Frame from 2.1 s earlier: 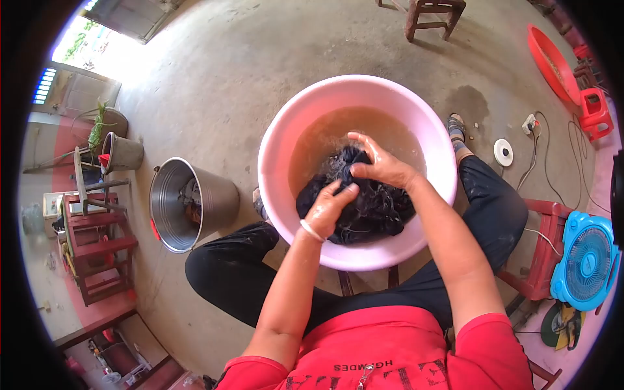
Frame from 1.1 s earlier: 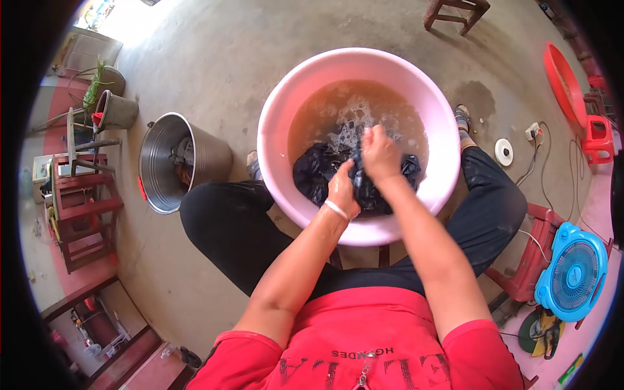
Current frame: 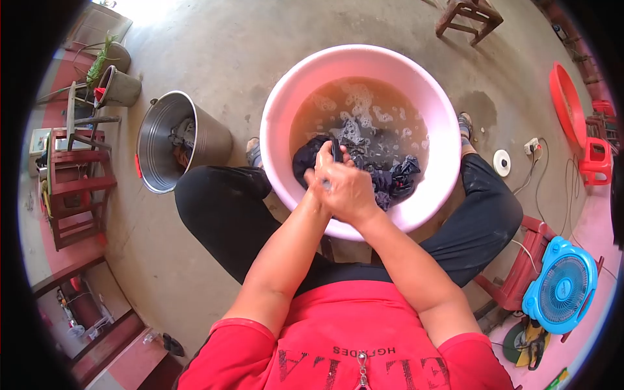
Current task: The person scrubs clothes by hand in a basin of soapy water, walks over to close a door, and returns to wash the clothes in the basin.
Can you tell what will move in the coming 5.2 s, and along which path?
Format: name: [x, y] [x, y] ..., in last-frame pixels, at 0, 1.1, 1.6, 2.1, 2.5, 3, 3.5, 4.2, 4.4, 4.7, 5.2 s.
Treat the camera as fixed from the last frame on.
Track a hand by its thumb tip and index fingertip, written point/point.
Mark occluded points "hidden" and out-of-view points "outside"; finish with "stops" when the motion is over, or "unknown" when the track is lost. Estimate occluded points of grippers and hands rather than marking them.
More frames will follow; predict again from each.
dark navy wet garment: [359, 173] [366, 175] [376, 175] [371, 177] [368, 170] [372, 177] [371, 174] [338, 178] [331, 171] [353, 175] [348, 166]
left hand: [334, 148]/[347, 148] [359, 157]/[353, 145] [339, 131]/[350, 130] [364, 144]/[365, 151] [325, 93]/[325, 112] [388, 81]/[367, 106] [323, 126]/[327, 115] [349, 147]/[355, 155] [370, 157]/[373, 158] [341, 160]/[345, 154] [342, 152]/[352, 157]
right hand: [323, 170]/[333, 166] [383, 161]/[388, 149] [406, 149]/[402, 141] [362, 142]/[364, 148] [406, 124]/[415, 132] [382, 157]/[378, 144] [436, 161]/[433, 154] [340, 149]/[339, 153] [376, 125]/[377, 136] [381, 132]/[386, 135] [343, 150]/[345, 160]

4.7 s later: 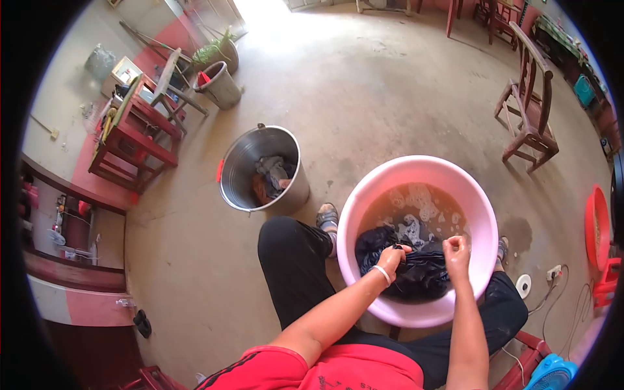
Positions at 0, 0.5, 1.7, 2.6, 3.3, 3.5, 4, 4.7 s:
left hand: [404, 252]/[408, 249] [408, 246]/[414, 253] [404, 248]/[412, 252] [426, 252]/[430, 259] [394, 223]/[394, 222] [401, 238]/[403, 243] [413, 250]/[422, 253] [411, 249]/[415, 257]
right hand: [443, 241]/[445, 244] [417, 247]/[413, 254] [419, 246]/[417, 251] [433, 240]/[428, 248] [456, 278]/[458, 269] [433, 263]/[430, 256] [417, 252]/[413, 253] [419, 244]/[413, 250]

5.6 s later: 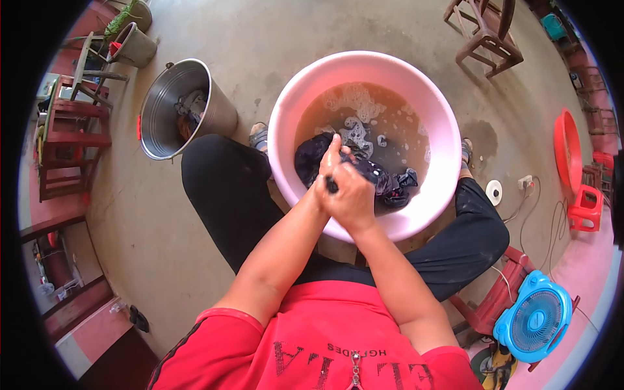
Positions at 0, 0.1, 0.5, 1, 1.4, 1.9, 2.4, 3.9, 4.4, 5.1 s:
dark navy wet garment: [356, 173] [350, 171] [356, 175] [357, 170] [357, 173] [353, 182] [377, 185] [363, 176] [342, 171] [368, 180]
left hand: [339, 142]/[343, 154] [346, 146]/[353, 153] [363, 155]/[360, 166] [342, 143]/[347, 149] [357, 136]/[362, 140] [372, 170]/[371, 164] [355, 186]/[350, 172] [346, 153]/[342, 155] [349, 152]/[360, 157] [407, 105]/[406, 121]
right hand: [336, 172]/[341, 166] [356, 150]/[362, 154] [381, 151]/[385, 154] [338, 184]/[335, 189] [335, 185]/[310, 190] [372, 194]/[383, 164] [427, 168]/[426, 172] [405, 174]/[404, 165] [353, 146]/[359, 153] [390, 155]/[384, 153]

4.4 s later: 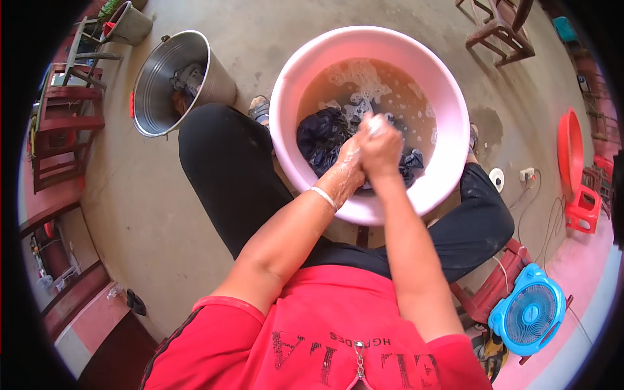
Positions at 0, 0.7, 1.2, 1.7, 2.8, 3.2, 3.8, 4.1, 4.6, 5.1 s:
dark navy wet garment: [351, 148] [372, 153] [379, 144] [357, 138] [362, 146] [351, 145] [363, 157] [374, 150] [352, 144] [370, 146]
left hand: [359, 128]/[370, 134] [430, 84]/[426, 100] [363, 111]/[371, 113] [373, 128]/[388, 129] [354, 112]/[358, 113] [377, 126]/[388, 130] [390, 155]/[383, 146] [372, 116]/[374, 118] [371, 126]/[380, 129] [385, 77]/[390, 89]
right hand: [364, 122]/[369, 130] [409, 134]/[399, 132] [436, 129]/[440, 129] [394, 121]/[402, 114] [402, 133]/[400, 121] [382, 109]/[382, 120] [408, 170]/[422, 161] [432, 151]/[436, 132] [386, 113]/[390, 122] [429, 99]/[417, 110]

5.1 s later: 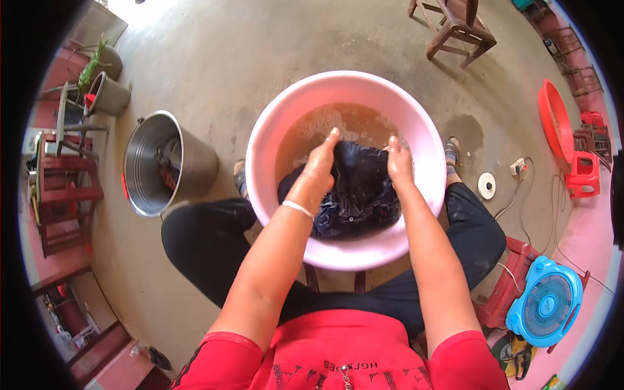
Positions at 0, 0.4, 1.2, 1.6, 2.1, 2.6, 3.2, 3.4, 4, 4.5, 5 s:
dark navy wet garment: [351, 190] [345, 187] [344, 197] [345, 186] [347, 191] [341, 193] [344, 178] stops
left hand: [340, 133]/[349, 142] [339, 137]/[332, 120] [348, 136]/[358, 139] [337, 157]/[323, 148] [330, 187]/[322, 171] [313, 224]/[310, 206] [347, 226]/[346, 217] [305, 228]/[303, 225] [73, 268]/[83, 273] [58, 164]/[65, 176] [71, 61]/[72, 65]
right hand: [392, 137]/[384, 150] [371, 145]/[382, 135] [359, 122]/[362, 131] [373, 148]/[374, 136] [375, 177]/[376, 179] [378, 220]/[372, 213] [387, 213]/[386, 222] [401, 210]/[393, 223] outside outside unknown

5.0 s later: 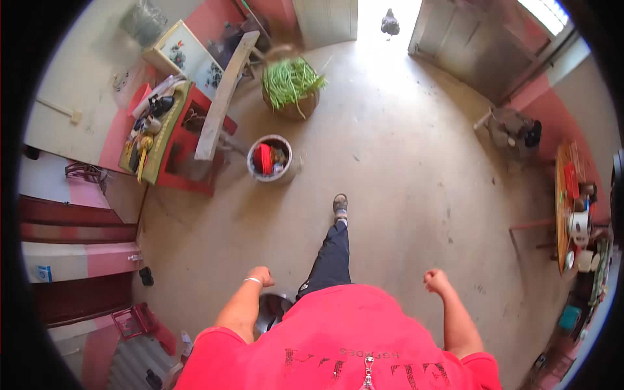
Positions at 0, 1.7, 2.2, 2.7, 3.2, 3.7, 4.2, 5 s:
metal door leaf with barred window: [325, 19] outside outside outside outside outside hidden hidden
left hand: [276, 271]/[275, 271] outside outside outside outside outside [420, 47]/[419, 47] [429, 196]/[433, 196]
right hand: [426, 276]/[423, 278] [390, 21]/[389, 24] [410, 53]/[408, 57] [420, 77]/[418, 80] [422, 48]/[420, 50] [430, 39]/[428, 43] [367, 78]/[363, 80] [278, 154]/[282, 152]

